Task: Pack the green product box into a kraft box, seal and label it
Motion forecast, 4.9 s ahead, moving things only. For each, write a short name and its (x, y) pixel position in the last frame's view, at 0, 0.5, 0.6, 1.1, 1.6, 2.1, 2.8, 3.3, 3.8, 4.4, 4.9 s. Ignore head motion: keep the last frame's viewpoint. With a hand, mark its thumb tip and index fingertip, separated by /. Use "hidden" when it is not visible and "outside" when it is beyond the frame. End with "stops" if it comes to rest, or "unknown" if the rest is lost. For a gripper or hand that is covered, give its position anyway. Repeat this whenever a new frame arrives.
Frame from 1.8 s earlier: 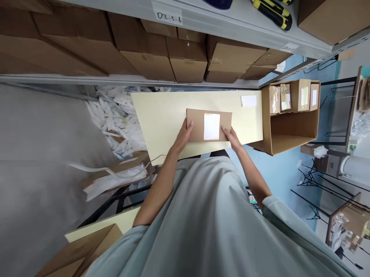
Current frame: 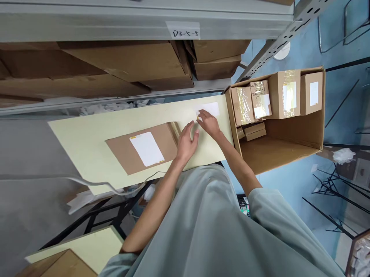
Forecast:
white shipping label: (208, 110) (209, 110) (214, 108) (227, 108) (237, 114) (188, 143) (101, 253) outside outside outside outside
label backing paper: hidden hidden hidden hidden hidden hidden hidden hidden hidden (37, 186) outside
left hand: (197, 130)/(196, 122) (201, 124)/(201, 115) (206, 123)/(206, 113) (213, 120)/(217, 107) (217, 119)/(218, 107) (195, 152)/(198, 144) (135, 226)/(161, 192) (125, 244)/(141, 218) (100, 234)/(115, 221) (44, 208)/(53, 204) unknown
right hand: (200, 118)/(197, 117) (211, 108)/(210, 107) (221, 105)/(223, 103) (231, 107)/(230, 112) (243, 116)/(240, 122) (194, 157)/(194, 155) (144, 200)/(180, 184) (127, 225)/(176, 197) (90, 238)/(112, 216) outside/(15, 239) outside/(18, 254)

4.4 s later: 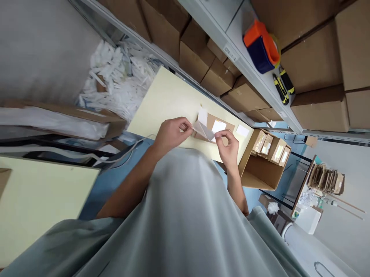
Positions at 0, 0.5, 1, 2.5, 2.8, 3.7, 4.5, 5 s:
white shipping label: (207, 132) (202, 139) (208, 139) (231, 141) (228, 141) (216, 132) (214, 135) (213, 132)
label backing paper: (200, 119) (144, 67) outside hidden hidden hidden hidden hidden
right hand: (217, 135)/(215, 139) (210, 138)/(209, 144) (218, 144)/(216, 148) (236, 141)/(233, 142) (233, 142)/(231, 144) (221, 135)/(220, 137) (220, 136)/(219, 138) (216, 134)/(218, 135)

